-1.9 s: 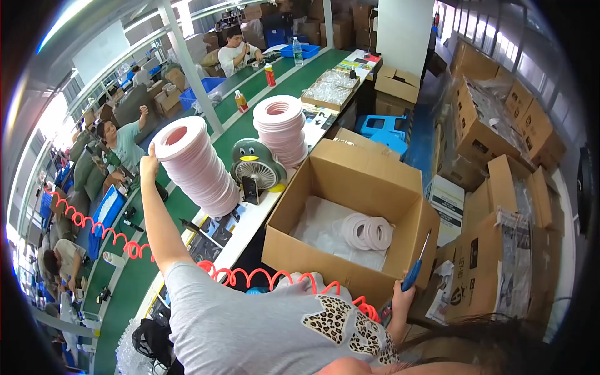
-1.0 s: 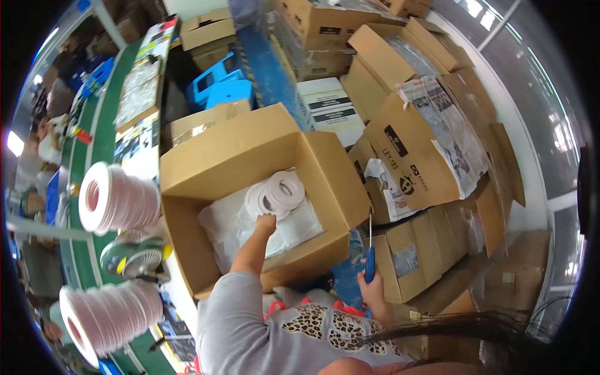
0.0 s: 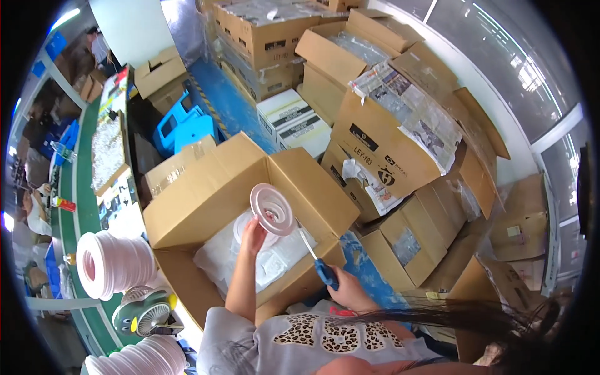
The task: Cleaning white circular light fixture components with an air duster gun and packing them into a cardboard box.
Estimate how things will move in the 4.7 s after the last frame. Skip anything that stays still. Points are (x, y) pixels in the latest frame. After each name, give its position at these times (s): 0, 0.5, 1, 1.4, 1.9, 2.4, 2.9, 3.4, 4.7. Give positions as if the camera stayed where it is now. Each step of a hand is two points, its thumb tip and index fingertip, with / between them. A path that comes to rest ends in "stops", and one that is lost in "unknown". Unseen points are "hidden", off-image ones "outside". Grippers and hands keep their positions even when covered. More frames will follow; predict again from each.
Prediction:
blue air duster gun: (324, 272) (323, 259) (348, 251) (351, 256) (353, 249) (353, 243) (351, 247) (366, 258) (360, 263)
white plastic ring: (272, 209) (303, 182) (306, 186) (319, 184) (313, 170) (308, 157) (303, 146) (322, 165) (309, 196)
left hand: (256, 216)/(266, 212) (268, 199)/(282, 187) (270, 200)/(282, 187) (319, 179)/(330, 170) (377, 164)/(375, 164) (349, 152)/(339, 153) (323, 147)/(315, 151) (339, 193)/(330, 178) (326, 174)/(321, 178)
right hand: (328, 283)/(330, 267) (334, 272)/(335, 264) (354, 267)/(356, 258) (354, 275)/(354, 262) (360, 262)/(364, 252) (351, 256)/(355, 248) (351, 262)/(355, 246) (370, 274)/(374, 258) (366, 280)/(368, 265)

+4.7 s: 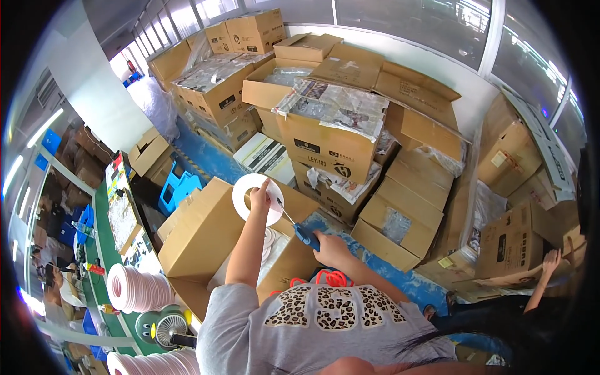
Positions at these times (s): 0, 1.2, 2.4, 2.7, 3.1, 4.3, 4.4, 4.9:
blue air duster gun: (306, 235) (316, 219) (310, 233) (330, 254) (331, 254) (331, 272) stops
white plastic ring: (258, 199) (135, 236) (117, 286) stops
white plastic ring: hidden hidden (258, 238) (258, 238) (259, 239) (273, 251) stops
left hand: (266, 180)/(265, 184) (162, 247)/(147, 246) (248, 257)/(246, 253) (265, 253)/(265, 249) (264, 256)/(264, 257) (280, 271)/(280, 269) stops
right hand: (317, 249)/(315, 236) (312, 235)/(309, 224) (308, 246)/(308, 235) (325, 265)/(327, 255) (325, 265)/(329, 256) (327, 282)/(329, 272) stops

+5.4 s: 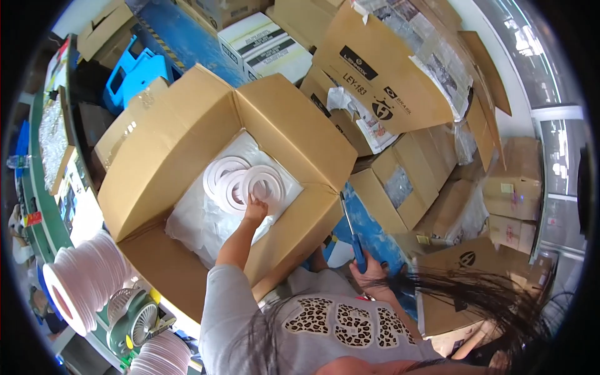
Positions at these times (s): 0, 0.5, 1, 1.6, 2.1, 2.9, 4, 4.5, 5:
blue air duster gun: (359, 254) (352, 254) (341, 269) (353, 260) (367, 241) (344, 259) (345, 298) (347, 279) (352, 267)
white plastic ring: (262, 188) (249, 170) (302, 134) (283, 131) (276, 139) (276, 139) (213, 147) (233, 149) (262, 176)
left hand: (261, 208)/(260, 204) (202, 186)/(218, 170) (233, 164)/(256, 138) (216, 174)/(237, 140) (214, 183)/(232, 148) (213, 177)/(236, 148) (160, 175)/(173, 153) (176, 177)/(192, 154) (204, 178)/(233, 154)
right hand: (352, 265)/(357, 251) (356, 266)/(358, 245) (357, 278)/(355, 265) (364, 272)/(366, 257) (374, 254)/(378, 239) (360, 269)/(355, 255) (364, 305)/(349, 292) (363, 285)/(353, 273) (362, 277)/(358, 260)

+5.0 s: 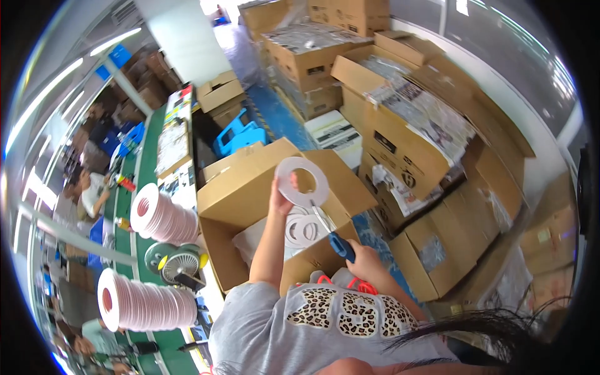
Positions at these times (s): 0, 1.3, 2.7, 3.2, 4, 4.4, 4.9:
blue air duster gun: (341, 247) (340, 243) (337, 265) (340, 244) (388, 249) (400, 247) (384, 245)
white plastic ring: (302, 182) (144, 207) stops
white plastic ring: hidden (301, 225) (310, 231) (288, 181) (411, 167) (403, 172) (387, 176)
left hand: (275, 176)/(292, 172) (139, 219)/(152, 225) (311, 247)/(311, 244) (282, 196)/(293, 198) (378, 166)/(390, 165) (371, 168)/(382, 168) (356, 170)/(367, 170)
right hand: (348, 259)/(347, 244) (342, 253)/(342, 238) (336, 275)/(339, 260) (343, 255)/(343, 238) (387, 264)/(394, 251) (396, 261)/(403, 252) (385, 259)/(389, 248)

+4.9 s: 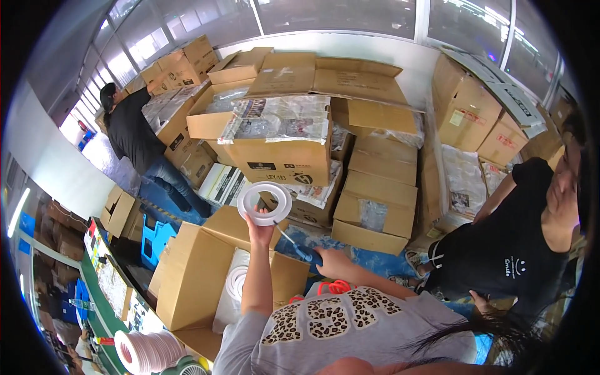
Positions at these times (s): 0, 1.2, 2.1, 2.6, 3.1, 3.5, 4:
blue air duster gun: (308, 254) (308, 255) (303, 253) (314, 241) (299, 251) (289, 250) (295, 235)
white plastic ring: (264, 202) (249, 200) (276, 214) (266, 216) (253, 223) (254, 230) (231, 237)
left hand: (244, 213)/(254, 205) (266, 207)/(257, 204) (275, 232)/(276, 228) (270, 235)/(269, 231) (262, 238)/(261, 236) (264, 246)/(264, 244) (251, 251)/(247, 247)
right hand: (319, 263)/(315, 253) (317, 264)/(312, 252) (313, 262)/(311, 250) (321, 253)/(321, 242) (308, 262)/(306, 250) (300, 259)/(299, 246) (300, 250)/(300, 236)

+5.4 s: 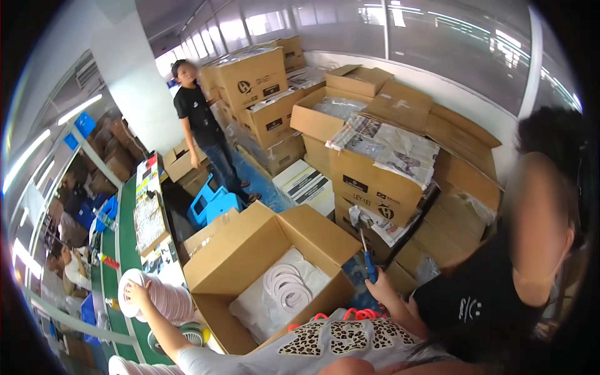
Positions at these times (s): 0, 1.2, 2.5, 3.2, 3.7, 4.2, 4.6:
blue air duster gun: (370, 266) (346, 289) (315, 300) (320, 299) (324, 298) (325, 299) (342, 290)
left hand: (154, 266)/(136, 257) (298, 301)/(291, 294) (287, 279)/(288, 268) (297, 290)/(296, 273) stops
right hand: (367, 280)/(371, 267) (356, 299)/(353, 284) (326, 307)/(319, 295) unknown

